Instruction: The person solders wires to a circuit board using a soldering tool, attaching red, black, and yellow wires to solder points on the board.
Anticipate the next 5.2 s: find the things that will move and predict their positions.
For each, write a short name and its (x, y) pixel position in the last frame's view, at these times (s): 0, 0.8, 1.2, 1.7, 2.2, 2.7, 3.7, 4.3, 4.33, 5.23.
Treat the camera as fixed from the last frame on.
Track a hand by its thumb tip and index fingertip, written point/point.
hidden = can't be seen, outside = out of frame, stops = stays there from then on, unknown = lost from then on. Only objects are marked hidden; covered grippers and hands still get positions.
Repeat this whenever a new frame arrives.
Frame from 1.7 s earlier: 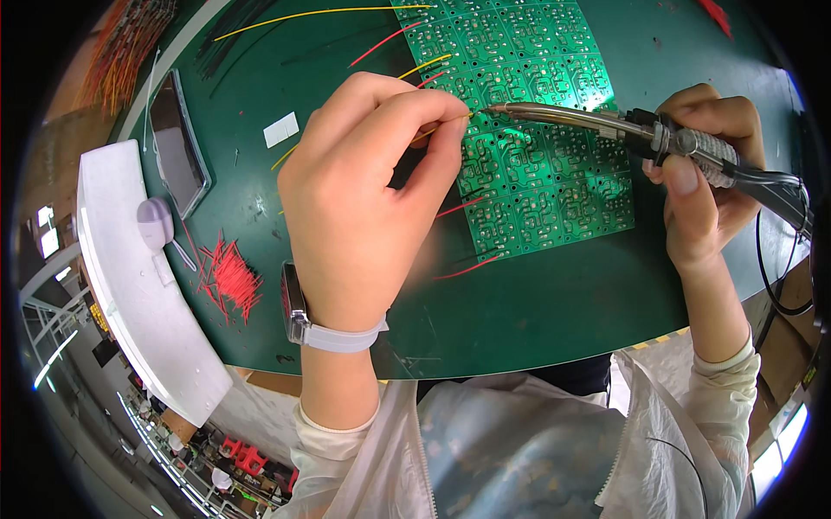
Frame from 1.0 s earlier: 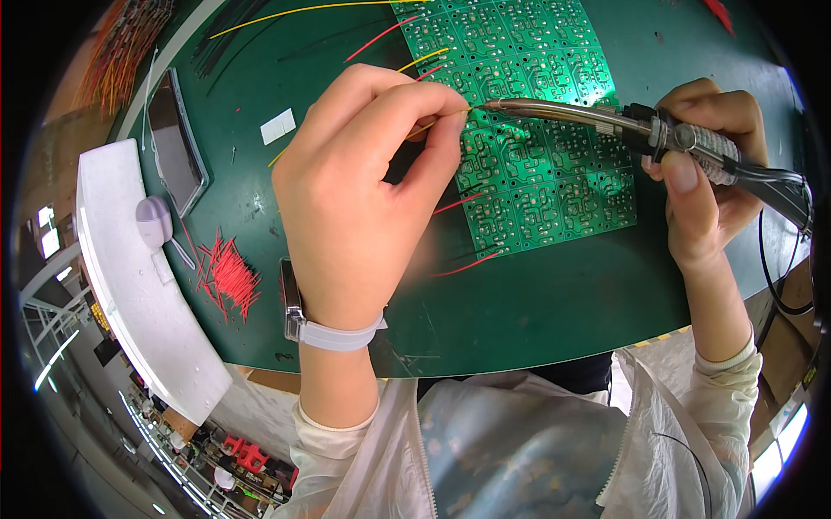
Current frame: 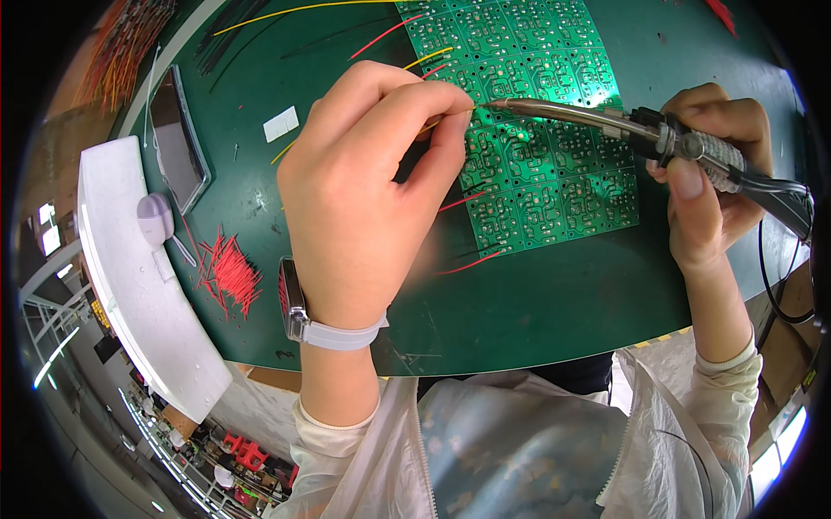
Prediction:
soldering iron: (680, 143) (694, 153) (695, 158) (690, 154) (685, 153) (700, 158) (680, 213) (680, 214) (680, 214) (677, 224)
right hand: (676, 170)/(693, 110) (677, 166)/(694, 127) (666, 167)/(688, 136) (659, 160)/(683, 140) (655, 161)/(676, 141) (674, 167)/(696, 141) (669, 231)/(698, 177) (662, 233)/(694, 174) (662, 233)/(695, 175) (658, 246)/(695, 188)

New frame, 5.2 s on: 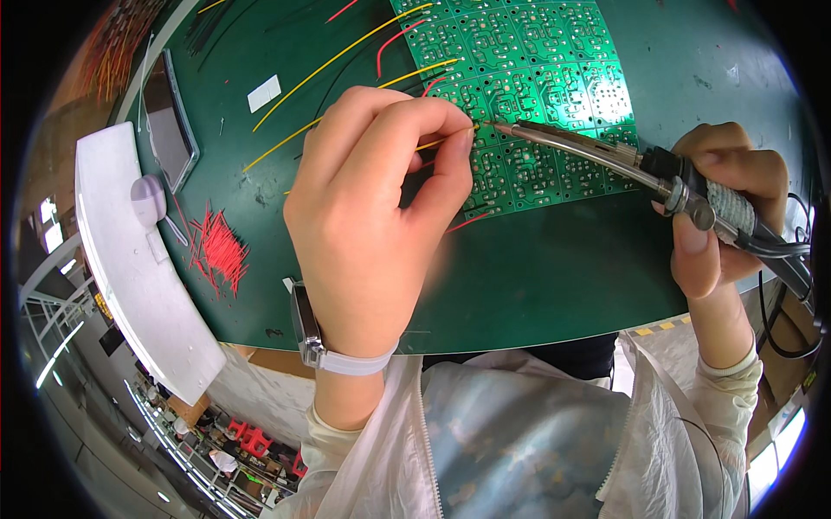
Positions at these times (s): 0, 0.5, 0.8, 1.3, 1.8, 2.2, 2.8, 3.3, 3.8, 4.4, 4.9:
soldering iron: (691, 191) (687, 190) (691, 190) (702, 187) (703, 233) (690, 215) (686, 209) (701, 207) (721, 220) (693, 257) (693, 248)
yellow wire: (423, 147) (424, 147) (426, 146) (429, 145) (401, 170) stops
yellow wire: hidden hidden hidden hidden hidden hidden hidden hidden (469, 188) (486, 187) (428, 200)
right hand: (671, 214)/(709, 153) (668, 211)/(704, 141) (677, 212)/(709, 142) (686, 216)/(716, 144) (659, 248)/(700, 189) (650, 232)/(689, 187) (649, 222)/(687, 180) (658, 217)/(698, 176) (718, 248)/(729, 188) (677, 277)/(717, 230) (676, 268)/(711, 210)

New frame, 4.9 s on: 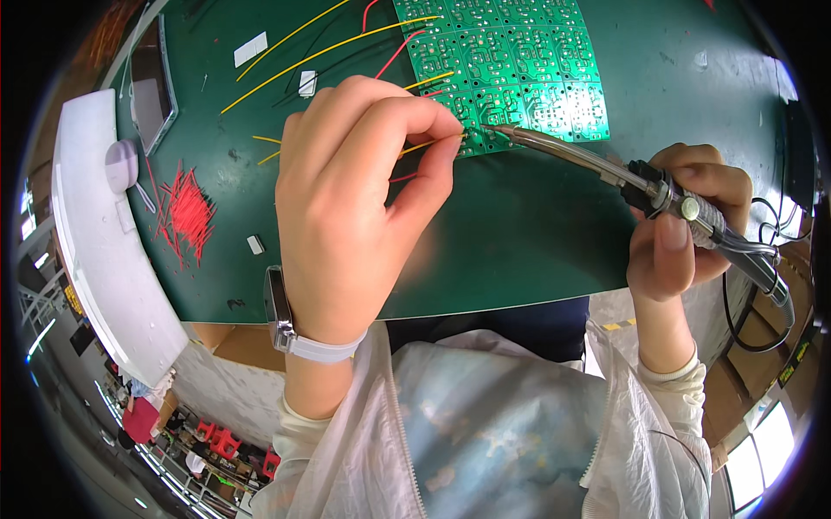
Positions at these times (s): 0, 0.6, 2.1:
soldering iron: (673, 200) (666, 193) (653, 213)
right hand: (658, 216)/(686, 166) (654, 209)/(682, 164) (633, 225)/(667, 177)

